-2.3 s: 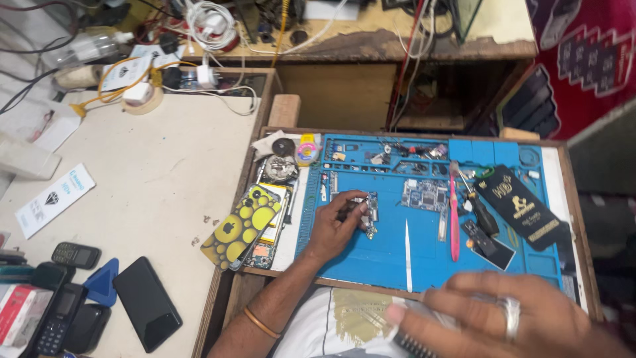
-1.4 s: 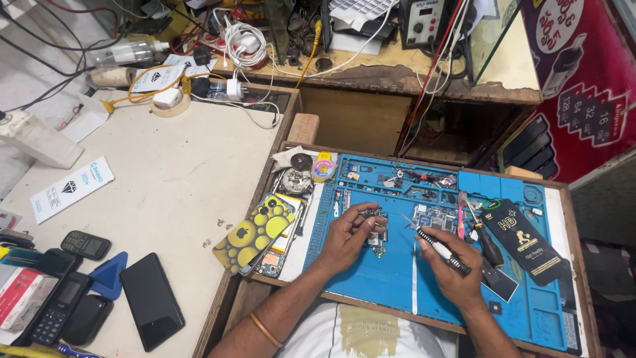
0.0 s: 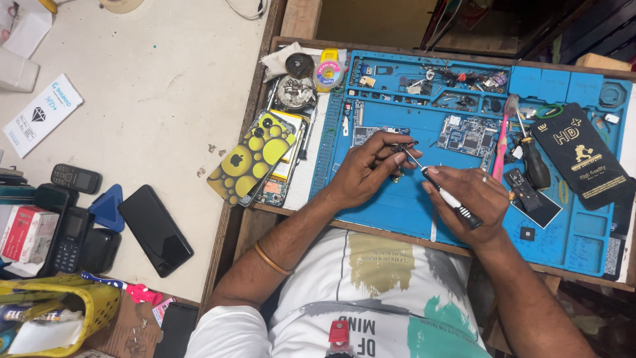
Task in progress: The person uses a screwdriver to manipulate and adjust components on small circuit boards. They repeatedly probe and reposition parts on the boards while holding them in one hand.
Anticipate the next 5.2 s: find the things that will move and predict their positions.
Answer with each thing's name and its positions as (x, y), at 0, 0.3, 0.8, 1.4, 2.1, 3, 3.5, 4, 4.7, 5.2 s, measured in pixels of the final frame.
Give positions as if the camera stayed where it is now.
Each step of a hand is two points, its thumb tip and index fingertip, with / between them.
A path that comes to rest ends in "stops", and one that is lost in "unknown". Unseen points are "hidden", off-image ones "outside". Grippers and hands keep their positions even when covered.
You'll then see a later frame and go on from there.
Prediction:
black and white precision screwdriver: (448, 198) (447, 200) (450, 200) (443, 203) (431, 206) (452, 200) (455, 203) (441, 206) (443, 204) (441, 210)
narrow dark circuit board: (401, 146) (403, 147) (402, 146) (401, 149) (403, 152) (400, 148) (403, 155) (398, 142) (408, 157) (406, 160)
left hand: (399, 158)/(409, 140) (400, 159)/(410, 141) (395, 155)/(404, 142) (399, 160)/(404, 147) (400, 156)/(406, 146) (392, 153)/(406, 143) (398, 163)/(411, 153) (392, 152)/(397, 148) (399, 163)/(403, 159) (402, 170)/(406, 163)
right hand: (426, 184)/(432, 172) (424, 185)/(432, 173) (425, 186)/(435, 174) (422, 188)/(430, 176) (416, 189)/(421, 181) (429, 183)/(439, 176) (429, 181)/(444, 180) (418, 192)/(433, 186) (420, 190)/(432, 181) (416, 190)/(433, 188)

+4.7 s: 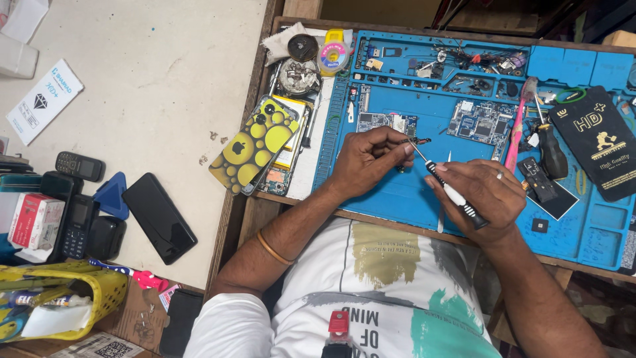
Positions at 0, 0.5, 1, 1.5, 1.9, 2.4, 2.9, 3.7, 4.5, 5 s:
black and white precision screwdriver: (452, 193) (450, 199) (456, 204) (467, 177) (467, 181) (470, 184) (469, 183) (473, 181) stops
narrow dark circuit board: (415, 142) (413, 145) (400, 120) (425, 154) stops
left hand: (406, 149)/(410, 145) (410, 157)/(413, 150) (388, 126)/(396, 124) (406, 151)/(418, 158) (403, 148)/(419, 159) (406, 153)/(418, 156) (406, 156)/(415, 155) (404, 150)/(418, 148) (404, 150)/(419, 149) (408, 162)/(419, 148)
right hand: (428, 178)/(440, 169) (423, 178)/(441, 176) (435, 179)/(437, 177) (436, 163)/(449, 144) (436, 165)/(448, 152) (441, 164)/(451, 154) (441, 166)/(452, 156) (441, 165)/(454, 153) stops

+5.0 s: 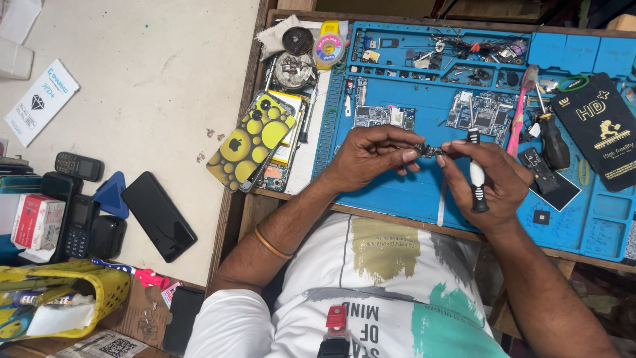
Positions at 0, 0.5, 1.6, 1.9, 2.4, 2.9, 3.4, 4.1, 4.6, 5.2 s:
black and white precision screwdriver: (476, 172) (473, 172) (457, 175) (457, 175) (459, 170) (464, 170) (465, 170) (462, 168) (465, 172) (452, 189)
narrow dark circuit board: (427, 150) (430, 157) (420, 153) (420, 153) (423, 147) (424, 142) (426, 145) (424, 145) (424, 148) (415, 164)
left hand: (407, 156)/(418, 141) (404, 159)/(412, 152) (402, 147)/(408, 141) (404, 147)/(414, 137) (402, 141)/(408, 141) (405, 152)/(414, 134) (408, 156)/(413, 139) (407, 153)/(409, 141) (405, 152)/(412, 138) (406, 153)/(416, 148)
right hand: (443, 157)/(457, 143) (438, 163)/(453, 143) (423, 164)/(436, 151) (428, 162)/(436, 151) (428, 163)/(437, 143) (436, 158)/(444, 142) (436, 158)/(443, 144) (434, 159)/(439, 146) (438, 158)/(443, 149) (429, 177)/(433, 167)

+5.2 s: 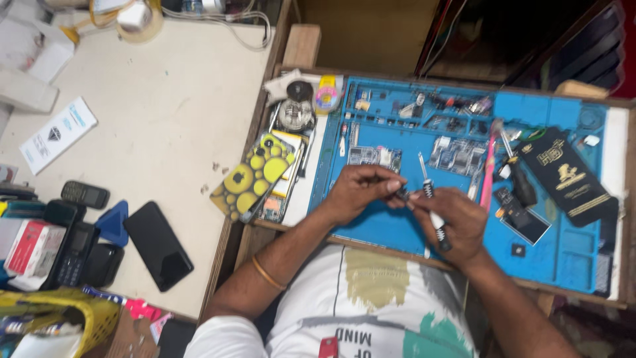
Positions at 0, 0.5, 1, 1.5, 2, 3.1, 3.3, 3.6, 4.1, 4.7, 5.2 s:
black and white precision screwdriver: (435, 218) (426, 224) (426, 211) (425, 212) (431, 212) (433, 216) (433, 217) (437, 199) (433, 216) stops
left hand: (392, 185)/(402, 181) (389, 187)/(396, 189) (390, 188)/(400, 189) (390, 187)/(399, 188) (393, 193)/(400, 191) (394, 190)/(393, 186) (394, 189)/(395, 184) (391, 187)/(394, 181) (396, 190)/(395, 194) stops
right hand: (414, 206)/(417, 197) (403, 219)/(407, 205) (402, 214)/(407, 196) (398, 214)/(402, 199) (401, 211)/(407, 199) (409, 204)/(418, 195) (409, 203)/(417, 193) (409, 201)/(415, 182) (409, 205)/(414, 196) stops

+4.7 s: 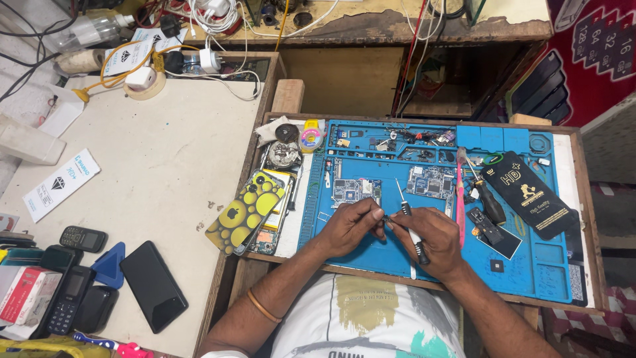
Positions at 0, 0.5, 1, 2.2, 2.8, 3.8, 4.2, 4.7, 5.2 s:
black and white precision screwdriver: (413, 235) (412, 233) (441, 208) (425, 223) (430, 217) (435, 220) (429, 223) (434, 213) (429, 211)
narrow dark circuit board: (385, 220) (385, 217) (411, 191) (394, 218) stops
small green circuit board: hidden hidden (379, 211) (387, 206) (397, 211) (409, 213) (400, 218) (406, 207) (401, 204)
left hand: (379, 212)/(379, 224) (379, 211)/(378, 222) (366, 178)/(366, 171) (378, 202)/(389, 205) (393, 223)/(400, 199) (272, 194)/(254, 165) (216, 347)/(179, 338) (188, 324)/(166, 292) (234, 229)/(217, 202)
right hand: (391, 228)/(395, 217) (391, 227)/(394, 217) (421, 197)/(423, 192) (402, 218)/(405, 207) (410, 213)/(410, 213) (417, 219)/(413, 218) (410, 223)/(407, 219) (413, 214)/(411, 211) (410, 211)/(408, 208)

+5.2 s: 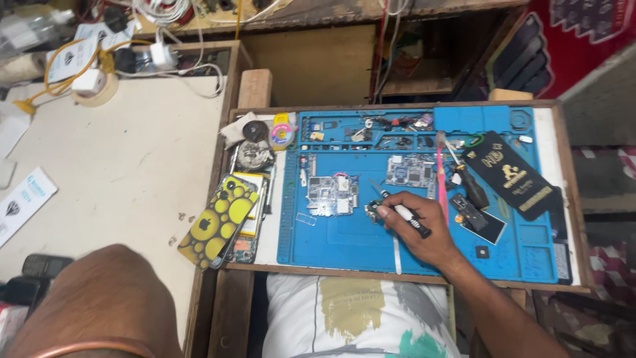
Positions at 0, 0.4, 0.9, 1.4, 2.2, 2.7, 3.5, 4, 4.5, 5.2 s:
black and white precision screwdriver: (402, 212) (400, 213) (400, 218) (397, 224) (401, 212) (400, 214) (406, 205) (402, 208) (399, 207) (405, 209)
left hand: (197, 261)/(176, 232) (266, 214)/(228, 169) (372, 204)/(363, 181) (371, 211)/(371, 194) (367, 209)/(372, 199) (370, 212)/(371, 192) (367, 209)/(371, 188) (367, 209)/(370, 188) (370, 212)/(368, 201) (366, 209)/(364, 200)

